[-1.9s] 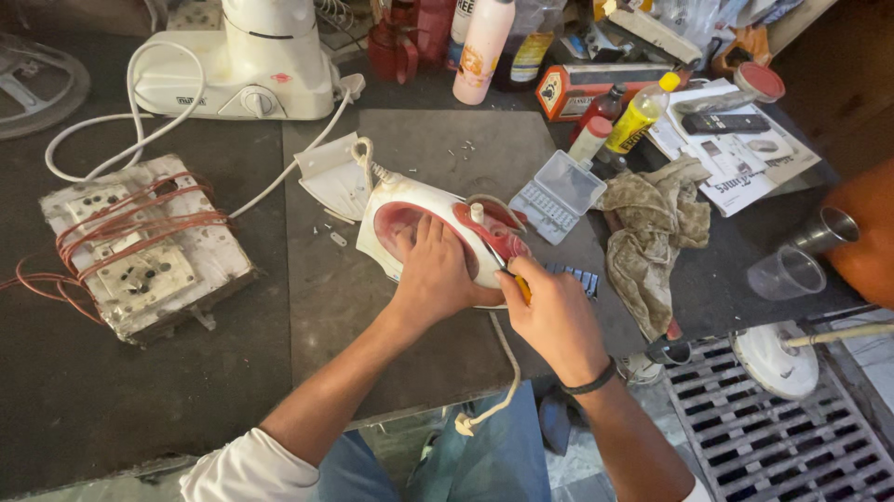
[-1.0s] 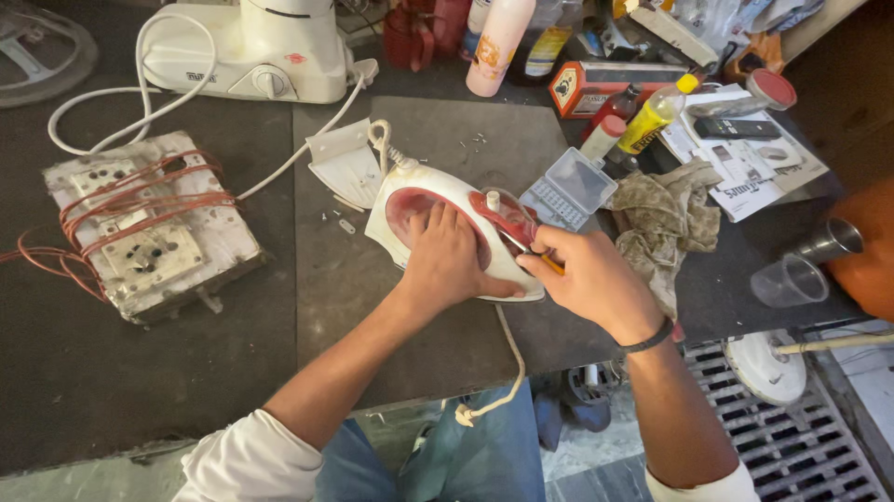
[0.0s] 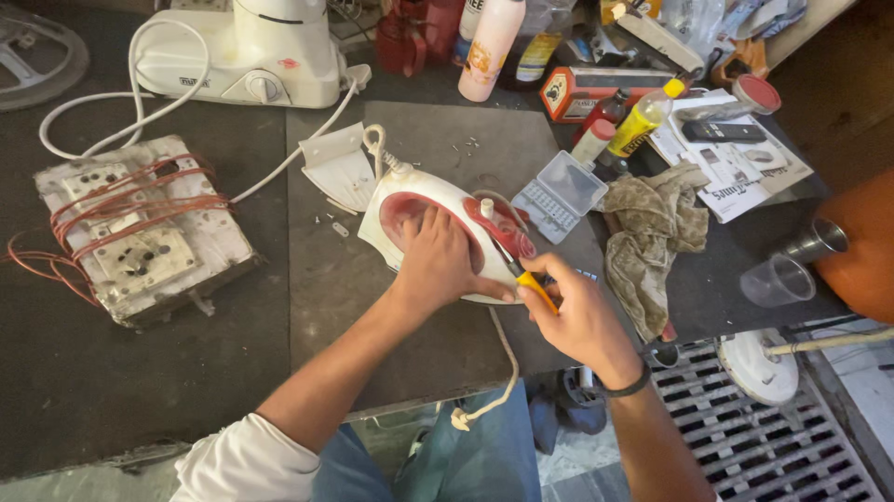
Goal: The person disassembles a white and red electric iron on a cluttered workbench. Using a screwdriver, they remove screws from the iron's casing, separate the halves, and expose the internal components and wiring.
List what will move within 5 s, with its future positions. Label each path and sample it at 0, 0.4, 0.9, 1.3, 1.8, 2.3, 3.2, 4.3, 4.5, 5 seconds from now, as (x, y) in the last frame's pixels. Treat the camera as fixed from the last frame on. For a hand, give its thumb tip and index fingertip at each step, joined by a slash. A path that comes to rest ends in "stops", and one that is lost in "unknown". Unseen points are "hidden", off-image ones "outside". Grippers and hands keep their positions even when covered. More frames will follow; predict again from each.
yellow-handled screwdriver: (521, 276) (526, 261) (531, 263) (530, 270) (528, 272) (529, 273) (523, 200) (468, 204) (467, 200) (465, 224)
red top cover of the iron: (500, 227) (500, 227) (500, 227) (500, 227) (500, 227) (500, 227) (498, 235) (505, 244) (506, 244) (496, 260)
left hand: (508, 305)/(462, 217) (497, 293)/(471, 218) (510, 272)/(466, 229) (512, 256)/(474, 228) (503, 283)/(470, 254) (506, 278)/(466, 257) (496, 282)/(460, 254) (490, 284)/(456, 267) (490, 284)/(451, 267) (475, 296)/(470, 249)
right hand: (523, 291)/(528, 267) (524, 266)/(530, 255) (525, 265)/(537, 263) (522, 271)/(536, 269) (520, 275)/(536, 272) (518, 274)/(531, 270) (493, 225)/(504, 202) (455, 225)/(488, 200) (454, 222)/(494, 210) (471, 242)/(474, 225)

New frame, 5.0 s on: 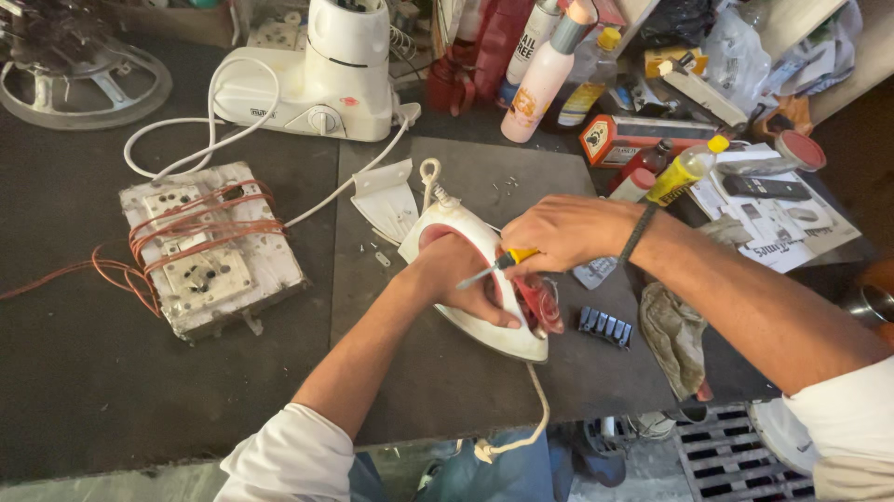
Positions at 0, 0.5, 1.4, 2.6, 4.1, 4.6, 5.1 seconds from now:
white and red electric iron: (472, 279) (469, 280) (470, 283) (474, 278) (467, 266) (468, 268) (464, 257)
yellow-handled screwdriver: (508, 259) (502, 250) (536, 310) (535, 285) (555, 269) stops
red top cover of the iron: (535, 297) (527, 305) (509, 312) (491, 297) (479, 306) (475, 310) (478, 300)
left hand: (513, 330)/(510, 284) (496, 333)/(510, 286) (488, 345)/(509, 297) (490, 324)/(480, 224) (496, 303)/(494, 235) (491, 307)/(493, 276) (495, 297)/(488, 247)
right hand: (513, 278)/(516, 261) (493, 264)/(519, 259) (504, 313)/(529, 300) (524, 279)/(539, 259) (470, 256)/(501, 259) (470, 275)/(489, 255) (465, 243)/(497, 257)

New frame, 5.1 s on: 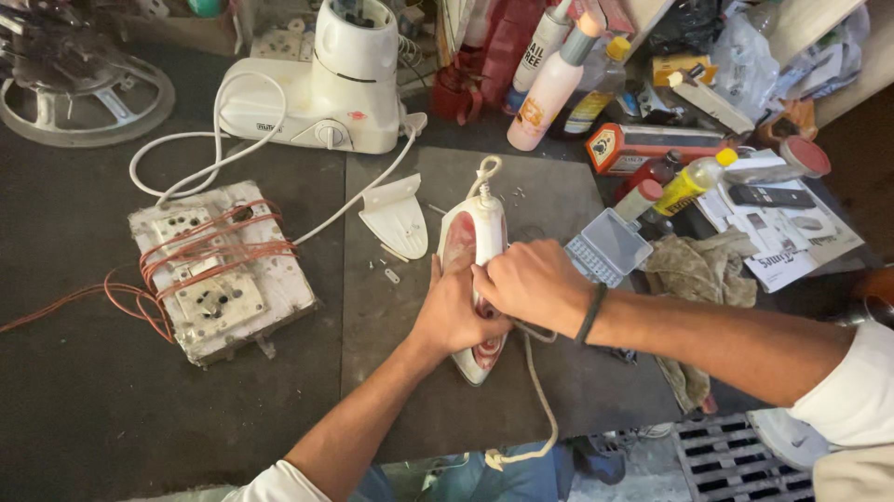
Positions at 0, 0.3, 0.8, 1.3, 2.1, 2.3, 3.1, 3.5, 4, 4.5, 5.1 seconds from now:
red top cover of the iron: (487, 328) (491, 330) (499, 349) (500, 346) (503, 340) (502, 339) (500, 319) (505, 347) (503, 312) (505, 317) (518, 340)
left hand: (506, 327)/(498, 273) (507, 333)/(502, 259) (518, 326)/(499, 260) (526, 311)/(500, 272) (516, 335)/(505, 276) (516, 339)/(514, 287) (520, 326)/(499, 262) (525, 332)/(499, 258) (521, 331)/(496, 264) (525, 327)/(503, 258) (538, 327)/(512, 256)
right hand: (476, 273)/(508, 286) (486, 293)/(517, 287) (477, 283)/(516, 291) (477, 267)/(505, 293) (480, 296)/(508, 289) (488, 320)/(505, 292) (509, 297)/(510, 286) (501, 312)/(493, 295) (511, 298)/(512, 291) (510, 296)/(507, 283) (507, 311)/(509, 295)

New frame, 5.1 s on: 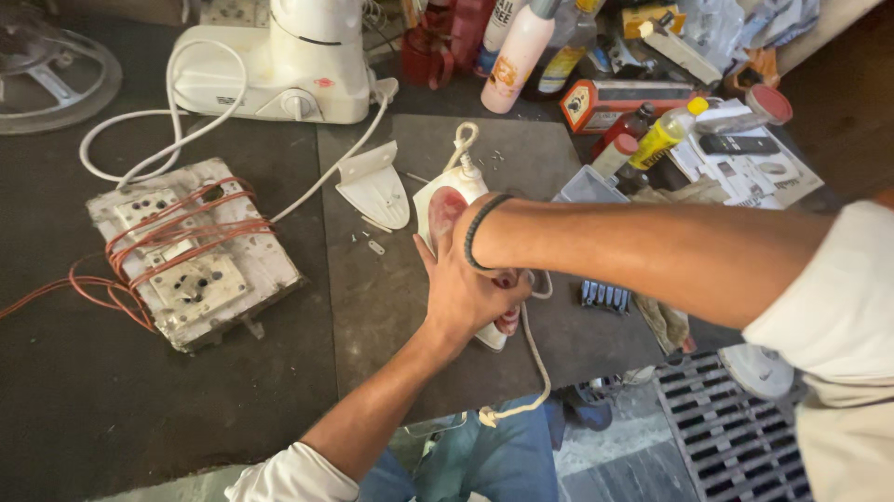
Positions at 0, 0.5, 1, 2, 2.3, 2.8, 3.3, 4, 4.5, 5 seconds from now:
red top cover of the iron: (506, 300) (499, 292) (494, 277) (493, 277) (493, 282) (494, 308) (494, 277) (495, 280) (492, 280) (493, 309)
left hand: (527, 284)/(495, 216) (519, 291)/(484, 215) (516, 285)/(478, 226) (515, 287)/(481, 233) (514, 290)/(488, 232) (515, 289)/(494, 227) (515, 289)/(485, 226) (516, 292)/(484, 223) (515, 291)/(480, 227) (508, 302)/(490, 237)
right hand: (493, 272)/(494, 256) (519, 262)/(519, 248) (493, 259)/(509, 253) (487, 252)/(495, 250) (502, 251)/(506, 242) (500, 272)/(503, 250) (495, 250)/(507, 250) (495, 248)/(507, 238) (501, 259)/(502, 256) (513, 265)/(510, 247)

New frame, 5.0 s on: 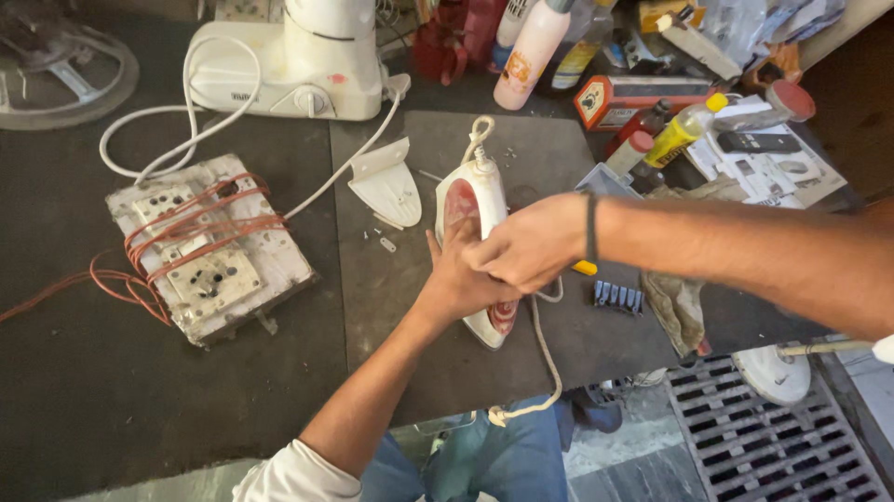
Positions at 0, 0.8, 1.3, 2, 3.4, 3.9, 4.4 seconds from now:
red top cover of the iron: (503, 304) (502, 277) (503, 283) (503, 305) (510, 308) (503, 281) (502, 286)
left hand: (518, 298)/(502, 233) (526, 287)/(492, 227) (520, 291)/(494, 224) (517, 296)/(499, 235) (521, 293)/(483, 217) (523, 292)/(492, 228) (521, 294)/(498, 225)
right hand: (523, 261)/(521, 244) (502, 253)/(514, 245) (520, 259)/(524, 245) (499, 263)/(504, 254) (512, 276)/(516, 256) (492, 252)/(512, 252) (509, 262)/(510, 243)

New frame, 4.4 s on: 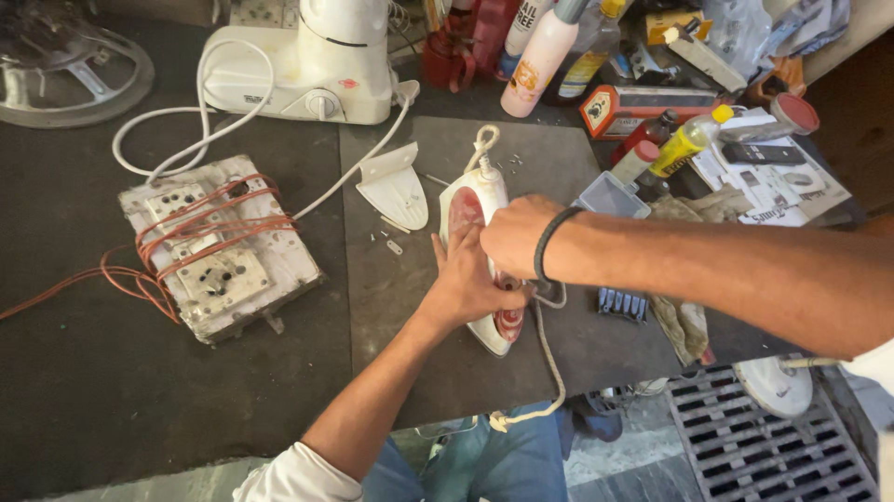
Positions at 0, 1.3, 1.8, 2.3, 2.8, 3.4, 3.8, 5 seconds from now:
white and red electric iron: (483, 259) (497, 270) (496, 265) (501, 258) (499, 257) (499, 250) stops
red top cover of the iron: (508, 293) (529, 282) (535, 272) (550, 243) (541, 237) (541, 221) stops
left hand: (528, 301)/(504, 231) (526, 309)/(525, 252) (526, 303)/(524, 251) (535, 298)/(519, 252) (530, 286)/(518, 239) (531, 272)/(514, 238) stops
right hand: (516, 269)/(517, 250) (514, 312)/(535, 281) (532, 299)/(546, 261) (555, 274)/(553, 237) (544, 265)/(547, 234) (548, 247)/(545, 218) (547, 248)/(547, 221) (551, 246)/(557, 230)

